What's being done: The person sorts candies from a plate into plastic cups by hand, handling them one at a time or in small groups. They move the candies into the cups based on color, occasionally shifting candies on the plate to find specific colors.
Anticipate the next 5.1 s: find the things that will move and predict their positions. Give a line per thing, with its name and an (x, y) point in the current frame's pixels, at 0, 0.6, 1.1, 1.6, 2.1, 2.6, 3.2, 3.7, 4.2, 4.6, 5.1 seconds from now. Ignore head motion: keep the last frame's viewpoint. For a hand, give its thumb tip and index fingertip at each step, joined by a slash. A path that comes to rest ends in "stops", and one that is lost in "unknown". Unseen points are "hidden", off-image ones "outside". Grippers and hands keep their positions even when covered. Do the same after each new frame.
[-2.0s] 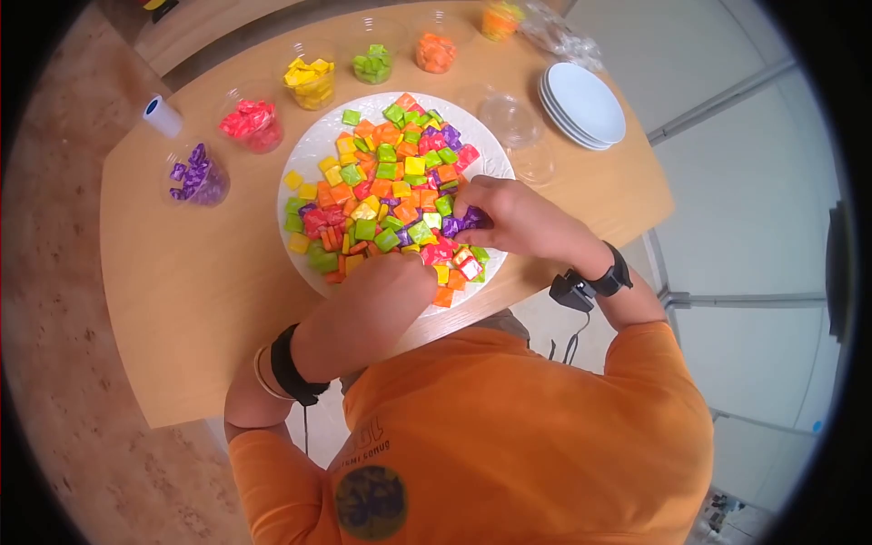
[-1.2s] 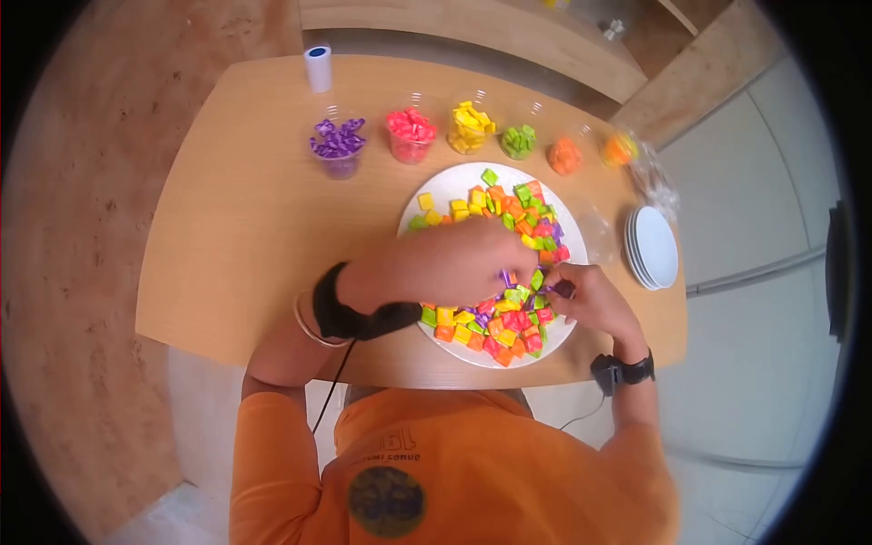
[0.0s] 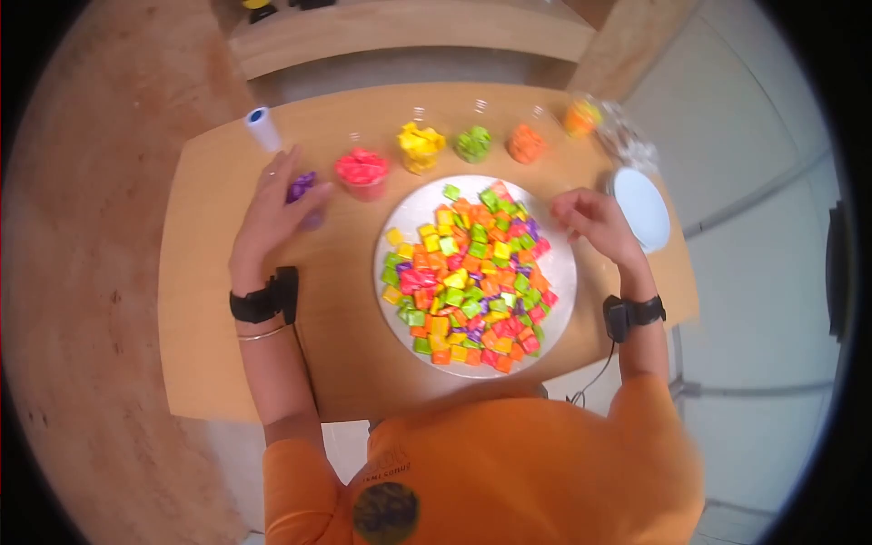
bunch of green candies: hidden hidden (475, 296) (470, 303) (469, 276) (458, 236) (465, 215) (498, 203) stops
left hand: (327, 190)/(304, 156) (418, 266)/(405, 195) (473, 322)/(468, 251) (478, 314)/(478, 274) (468, 288)/(475, 265) (454, 242)/(463, 221) (474, 231)/(471, 214) (503, 214)/(496, 192) (498, 218)/(500, 197) (500, 216)/(506, 201) (501, 210)/(506, 195)
right hand: (561, 209)/(554, 206) (538, 259)/(529, 226) (499, 314)/(482, 260) (496, 313)/(487, 286) (505, 287)/(498, 275) (529, 260)/(520, 230) (542, 217)/(533, 205) (531, 228)/(512, 204) (528, 227)/(516, 205) (523, 230)/(512, 209) (523, 227)/(516, 215)

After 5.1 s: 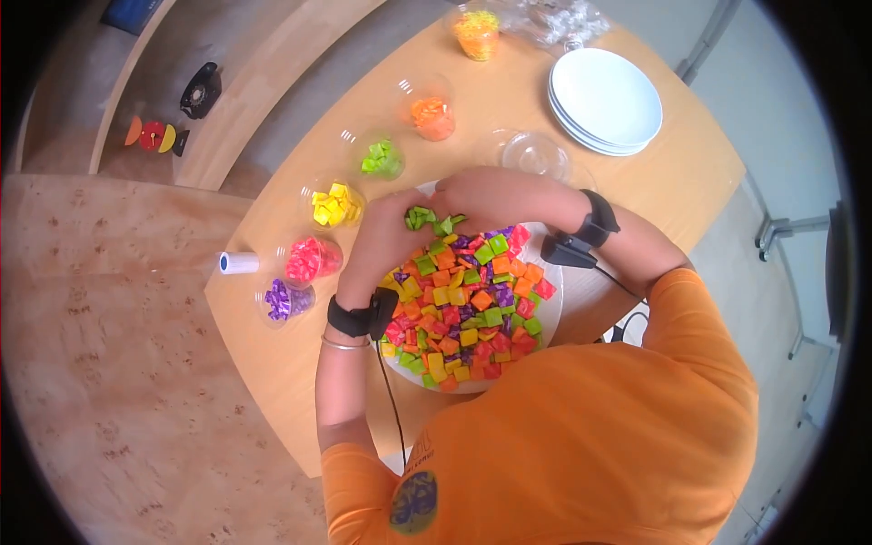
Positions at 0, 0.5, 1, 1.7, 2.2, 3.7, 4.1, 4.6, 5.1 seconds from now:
bunch of green candies: (420, 218) (345, 179) (373, 157) hidden hidden hidden hidden hidden hidden
bunch of green candies: hidden hidden hidden (390, 237) (396, 232) (430, 241) (430, 242) (412, 240) (366, 152)
left hand: (429, 227)/(428, 205) (358, 187)/(349, 168) (371, 225)/(365, 201) (391, 241)/(385, 228) (395, 243)/(399, 225) (439, 258)/(436, 236) (423, 255)/(428, 228) (421, 253)/(421, 228) (365, 169)/(357, 132)
right hand: (464, 226)/(453, 215) (457, 228)/(446, 220) (456, 229)/(442, 217) (441, 228)/(436, 207) (442, 226)/(436, 206) (418, 168)/(414, 155) (457, 251)/(442, 235) (442, 255)/(434, 241) (452, 244)/(441, 241)

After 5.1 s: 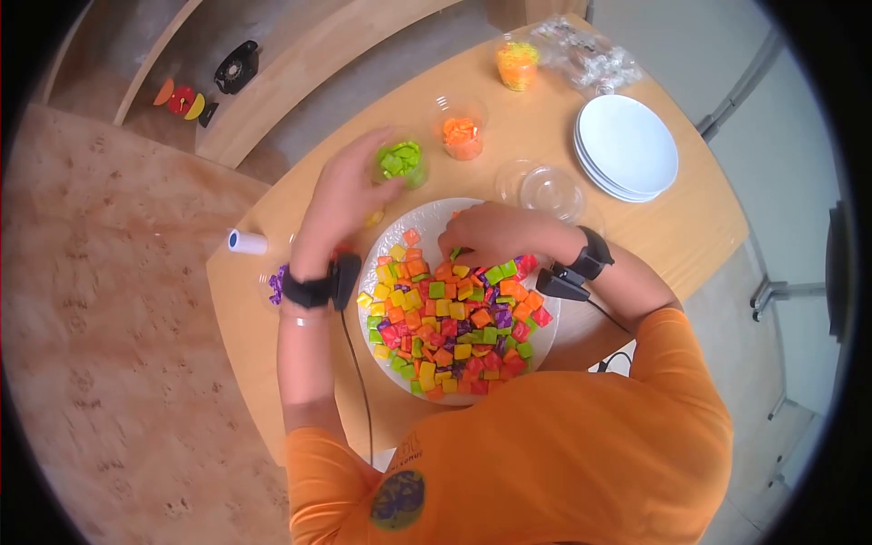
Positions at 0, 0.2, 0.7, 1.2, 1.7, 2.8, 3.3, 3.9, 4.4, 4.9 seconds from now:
green wrapped candy: (456, 253) (453, 212) hidden hidden hidden hidden hidden hidden hidden hidden
bunch of orange candies: hidden hidden (415, 246) (420, 264) (418, 263) (409, 262) (428, 280) (442, 282) (438, 258) (426, 104)
bunch of orange candies: hidden hidden hidden hidden (444, 268) (452, 274) (463, 280) (460, 286) (453, 244) (448, 97)
left hand: (394, 176)/(393, 139) (405, 252)/(401, 217) (420, 255)/(421, 224) (411, 275)/(424, 247) (419, 273)/(424, 255) (416, 270)/(422, 256) (428, 290)/(428, 277) (449, 299)/(441, 278) (439, 264)/(446, 254) (437, 121)/(448, 111)
right hand: (462, 261)/(452, 256) (458, 225)/(450, 218) (464, 233)/(454, 219) (462, 244)/(455, 238) (450, 288)/(434, 260) (461, 282)/(445, 265) (480, 292)/(459, 282) (473, 286)/(459, 281) (450, 267)/(465, 259) (439, 117)/(452, 117)

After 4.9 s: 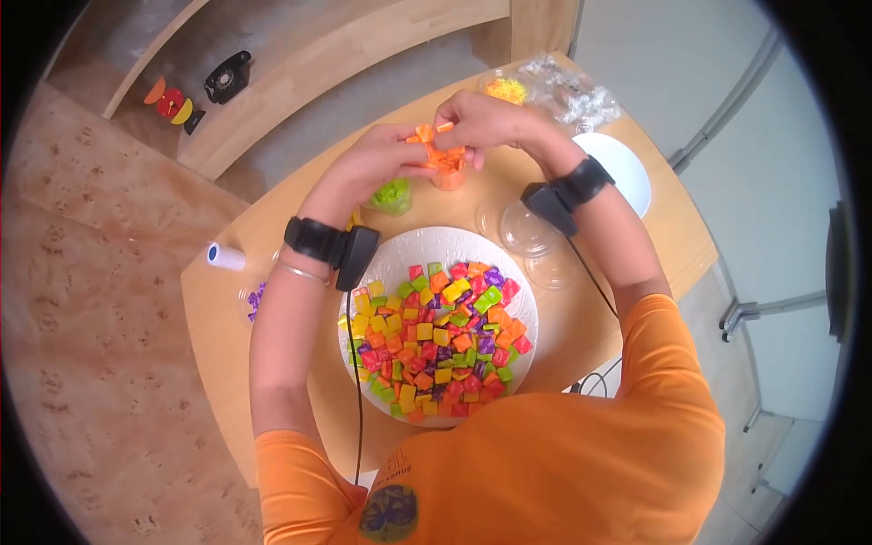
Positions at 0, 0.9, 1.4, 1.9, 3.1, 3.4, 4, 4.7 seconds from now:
bunch of orange candies: hidden hidden (506, 333) (495, 337) (489, 317) (496, 283) (497, 325) (498, 325)
bunch of orange candies: hidden hidden hidden hidden hidden hidden (441, 419) (462, 410)
left hand: (433, 153)/(442, 143) (423, 308)/(424, 278) (410, 381)/(404, 351) (473, 360)/(465, 336) (454, 352)/(455, 335) (448, 342)/(446, 330) (476, 421)/(460, 404) (476, 406)/(468, 402)
right hand: (435, 149)/(445, 149) (484, 279)/(475, 263) (524, 346)/(503, 317) (501, 345)/(479, 311) (496, 328)/(481, 311) (498, 304)/(480, 292) (504, 332)/(506, 318) (508, 333)/(514, 320)

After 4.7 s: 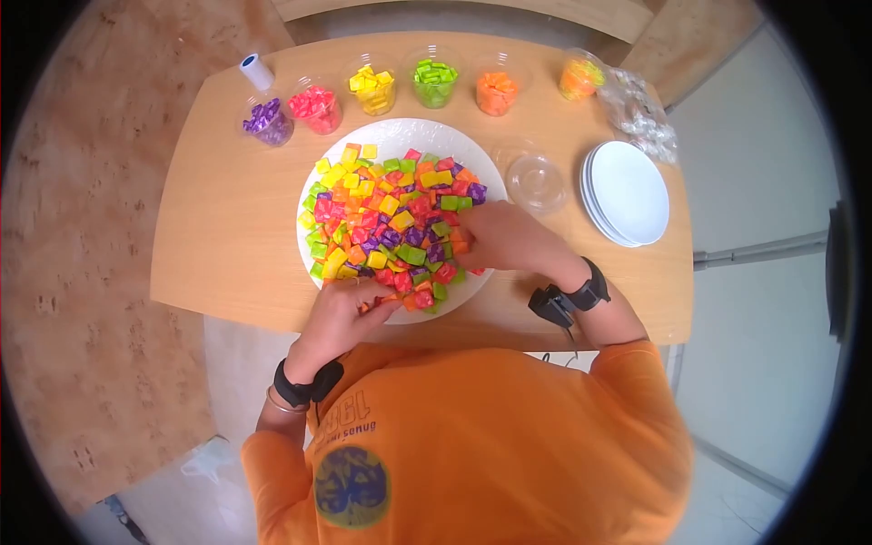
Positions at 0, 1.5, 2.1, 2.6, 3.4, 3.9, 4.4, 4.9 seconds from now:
bunch of orange candies: (461, 241) (490, 71) hidden hidden hidden hidden hidden hidden
bunch of orange candies: hidden hidden hidden hidden hidden hidden (324, 279) (345, 249)
left hand: (394, 307)/(389, 299) (419, 75)/(431, 69) (322, 282)/(338, 221) (354, 271)/(371, 197) (380, 167)/(392, 165) (302, 251)/(307, 205) (322, 286)/(328, 256) (351, 243)/(359, 206)
right hand: (465, 256)/(478, 247) (510, 56)/(510, 61) (398, 298)/(404, 238) (369, 292)/(390, 210) (391, 208)/(401, 189) (436, 215)/(434, 184) (386, 243)/(377, 226) (423, 226)/(424, 216)

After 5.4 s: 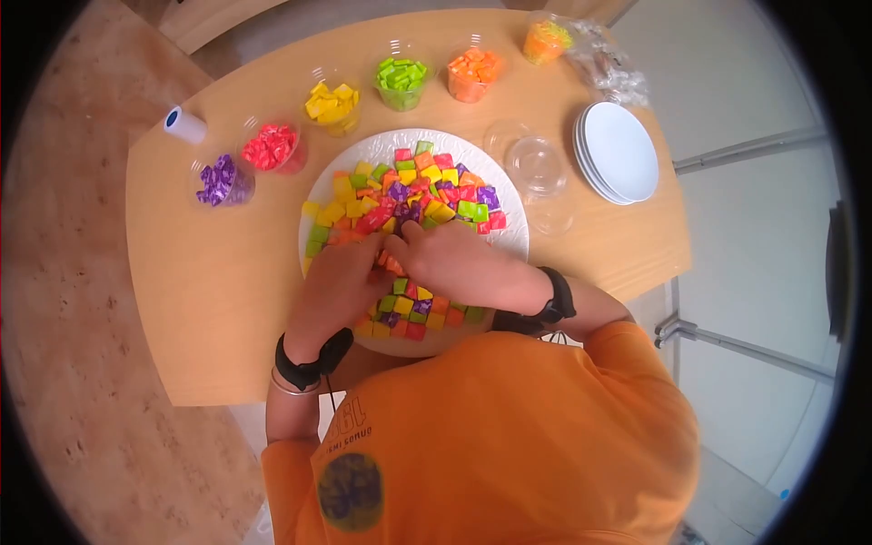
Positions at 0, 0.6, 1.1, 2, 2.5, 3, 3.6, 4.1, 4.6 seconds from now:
bunch of orange candies: (387, 260) (362, 271) (394, 273) (415, 275) (408, 234) (477, 59) hidden hidden hidden
bunch of orange candies: hidden (446, 256) (425, 262) (455, 284) (466, 234) (488, 63) hidden hidden hidden
red wrapped candy: hidden hidden hidden hidden hidden hidden (488, 276) (473, 261) (475, 256)
left hand: (392, 277)/(388, 260) (363, 278)/(361, 264) (387, 274)/(380, 265) (412, 270)/(405, 260) (403, 238)/(402, 235) (451, 52)/(450, 42) (411, 284)/(402, 243) (457, 262)/(447, 242) (445, 260)/(443, 242)
right hand: (421, 269)/(404, 246) (458, 268)/(450, 248) (440, 272)/(429, 254) (464, 291)/(466, 279) (461, 261)/(461, 251) (512, 68)/(512, 58) (495, 276)/(483, 253) (473, 275)/(465, 237) (477, 270)/(470, 249)

